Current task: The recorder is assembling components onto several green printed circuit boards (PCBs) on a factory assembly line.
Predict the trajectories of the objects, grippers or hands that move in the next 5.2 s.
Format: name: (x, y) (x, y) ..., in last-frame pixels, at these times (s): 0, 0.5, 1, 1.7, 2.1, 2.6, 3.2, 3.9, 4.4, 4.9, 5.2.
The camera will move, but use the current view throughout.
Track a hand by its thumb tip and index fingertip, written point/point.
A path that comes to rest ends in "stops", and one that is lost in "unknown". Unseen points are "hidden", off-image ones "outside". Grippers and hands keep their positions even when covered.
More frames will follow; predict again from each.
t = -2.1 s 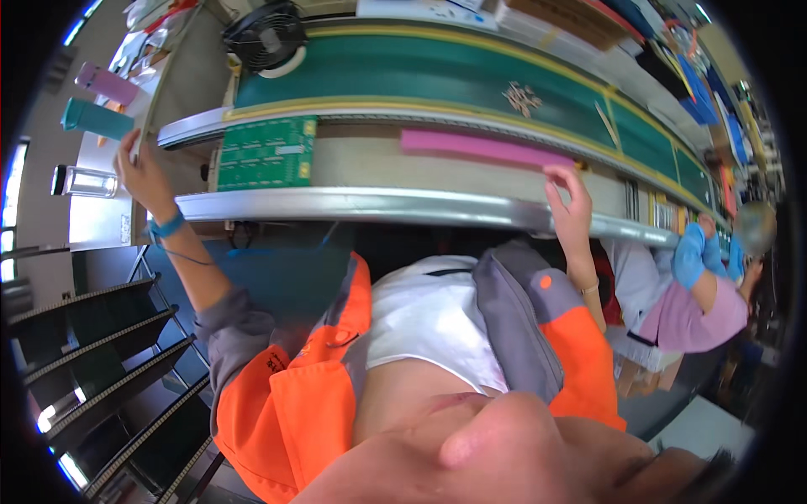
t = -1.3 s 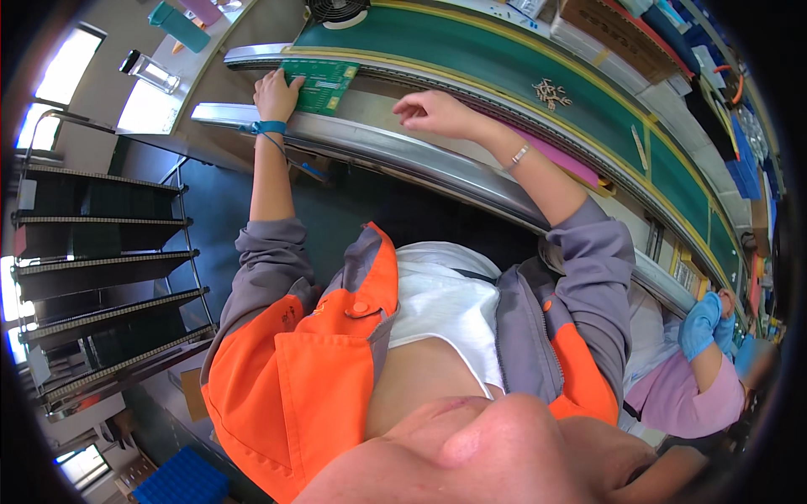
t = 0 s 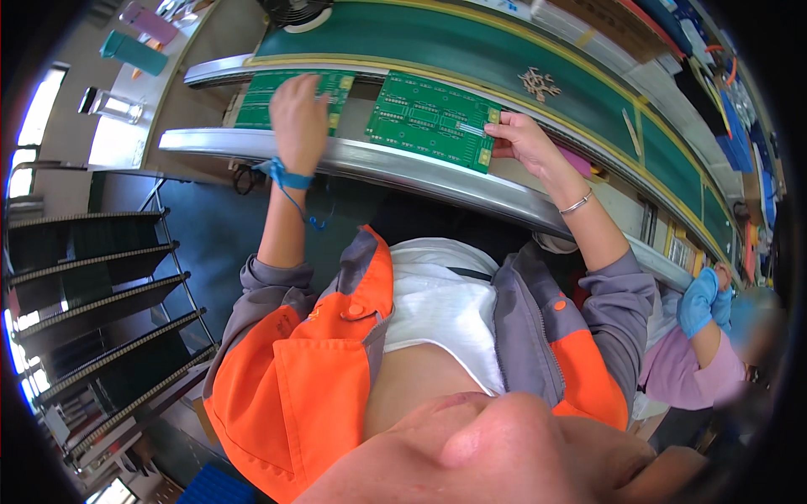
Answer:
green circuit board: (432, 121) (434, 123) (526, 151) (540, 158) stops
left hand: (326, 95)/(317, 78) (381, 118)/(377, 96) (475, 91)/(484, 64) (534, 88)/(535, 82) (538, 77)/(535, 74) (533, 100)/(537, 93) (511, 105)/(510, 101) (506, 117)/(512, 115) (502, 125)/(506, 121) unknown
right hand: (483, 124)/(477, 126) (470, 124)/(463, 124) (573, 162)/(566, 160) (558, 98)/(552, 88) (564, 115)/(560, 110) (556, 149)/(556, 141) (555, 149)/(555, 143) (569, 95)/(566, 90) (535, 133)/(532, 125) (535, 138)/(534, 130) (535, 138)/(535, 131)

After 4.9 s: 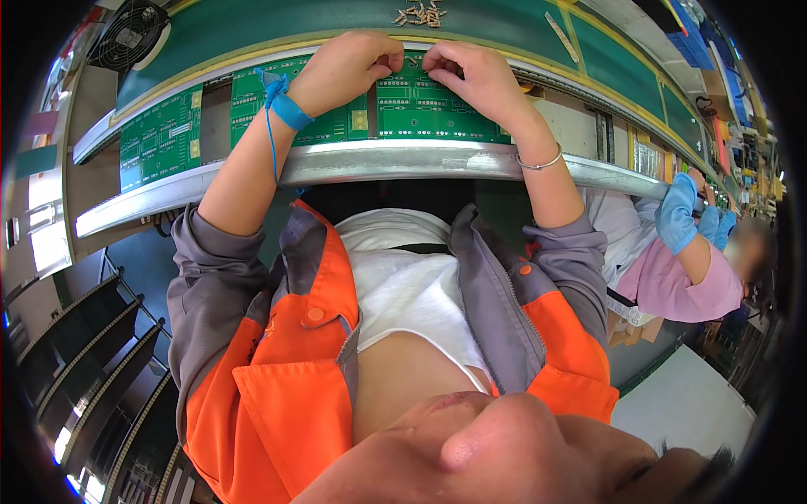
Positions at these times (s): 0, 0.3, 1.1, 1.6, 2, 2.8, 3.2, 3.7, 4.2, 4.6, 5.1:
right hand: (433, 74)/(431, 64) (433, 75)/(432, 66) (411, 56)/(407, 48) (436, 33)/(433, 28) (454, 27)/(451, 24) (470, 105)/(469, 97) (461, 110)/(460, 104) (437, 22)/(436, 21) (448, 16)/(449, 11) (449, 34)/(449, 29) (436, 103)/(435, 98)

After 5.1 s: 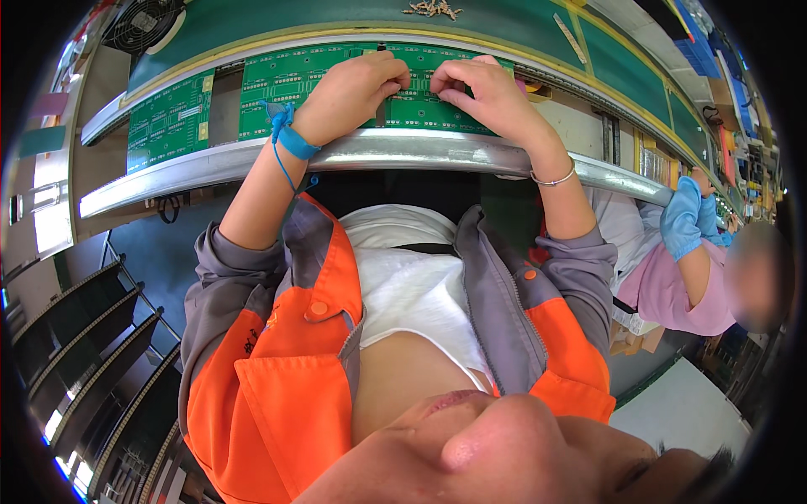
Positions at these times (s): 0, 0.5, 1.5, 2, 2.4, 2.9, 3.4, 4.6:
green circuit board: (448, 96) (448, 96) (448, 91) (486, 100) (550, 122) stops
green circuit board: (309, 89) (309, 89) (309, 89) (309, 89) (307, 91) (461, 90) stops
green circuit board: (170, 120) (170, 120) (170, 120) (170, 120) (180, 117) (187, 109) (197, 103) hidden
right hand: (442, 96)/(442, 91) (438, 95)/(437, 93) (446, 107)/(438, 103) (419, 145)/(422, 128) (317, 175)/(296, 134) (467, 136)/(471, 118) (252, 76)/(252, 74) unknown

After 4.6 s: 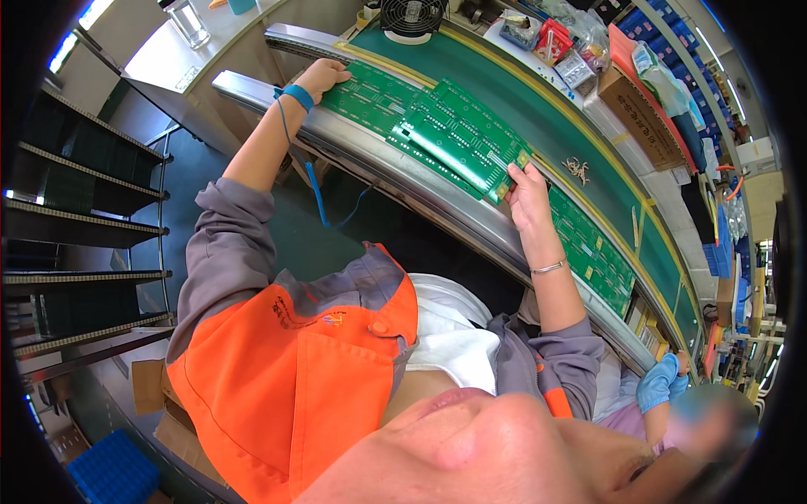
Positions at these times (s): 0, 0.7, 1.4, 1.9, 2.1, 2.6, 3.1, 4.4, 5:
green circuit board: hidden (464, 147) (470, 152) (431, 136) (422, 131) (437, 139) (417, 129) (499, 176) (528, 200)
green circuit board: (369, 98) (401, 108) (405, 104) (357, 98) (359, 97) (388, 112) (378, 108) (430, 131) (438, 133)
green circuit board: hidden hidden hidden hidden hidden (332, 79) (323, 78) (350, 88) (351, 89)
left hand: (353, 74)/(351, 76) (391, 94)/(392, 92) (384, 91)/(384, 80) (335, 72)/(326, 63) (344, 73)/(338, 71) (317, 65)/(311, 52) (358, 104)/(363, 84) (397, 115)/(389, 98) (338, 86)/(337, 66)

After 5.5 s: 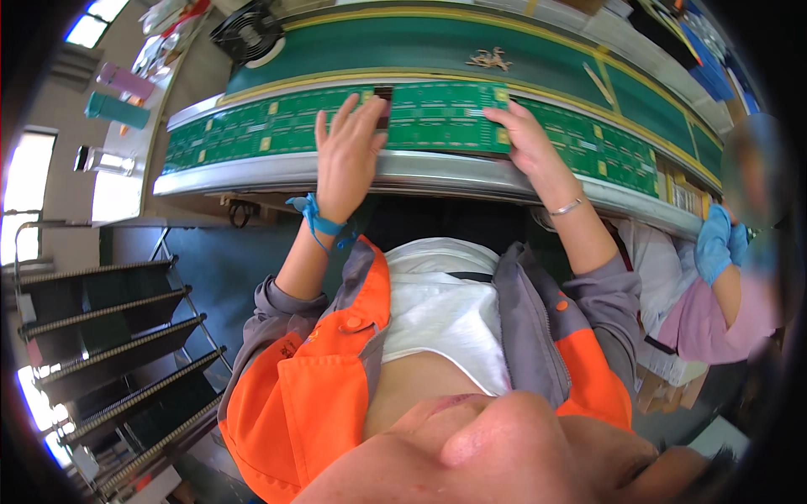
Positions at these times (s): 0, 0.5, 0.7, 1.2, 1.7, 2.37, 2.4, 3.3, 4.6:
green circuit board: (630, 161) (630, 161) (630, 161) (628, 159) (671, 178) hidden hidden hidden hidden
green circuit board: (565, 136) (561, 138) (559, 139) (554, 135) (560, 142) hidden hidden (532, 137) (532, 137)
left hand: (382, 135)/(383, 103) (414, 148)/(412, 124) (416, 148)/(412, 125) (411, 140)/(410, 121) (429, 122)/(432, 102) (498, 62)/(492, 59) (499, 62)/(492, 57) (465, 56)/(469, 53) (495, 95)/(499, 92)
right hand: (483, 110)/(477, 100) (511, 150)/(527, 120) (537, 167)/(547, 141) (605, 180)/(617, 171) (600, 166)/(609, 158) (516, 60)/(510, 54) (515, 58)/(511, 54) (540, 109)/(537, 103) (547, 122)/(547, 118)

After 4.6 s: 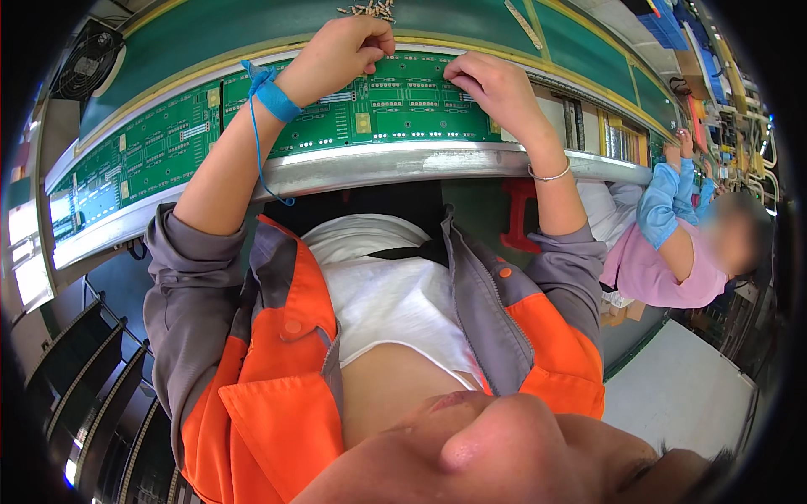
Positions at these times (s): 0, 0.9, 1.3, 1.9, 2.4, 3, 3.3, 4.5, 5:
left hand: (380, 54)/(386, 49) (385, 53)/(388, 47) (381, 68)/(384, 61) (381, 72)/(383, 67) (384, 76)/(388, 70) (365, 24)/(369, 15) (354, 11)/(353, 5) (384, 34)/(383, 29) (376, 80)/(381, 78)
right hand: (454, 80)/(453, 75) (455, 82)/(451, 71) (446, 69)/(443, 59) (425, 22)/(419, 15) (428, 76)/(424, 67) (419, 79)/(417, 73) (420, 62)/(415, 56) (429, 104)/(426, 95) (423, 108)/(419, 103)

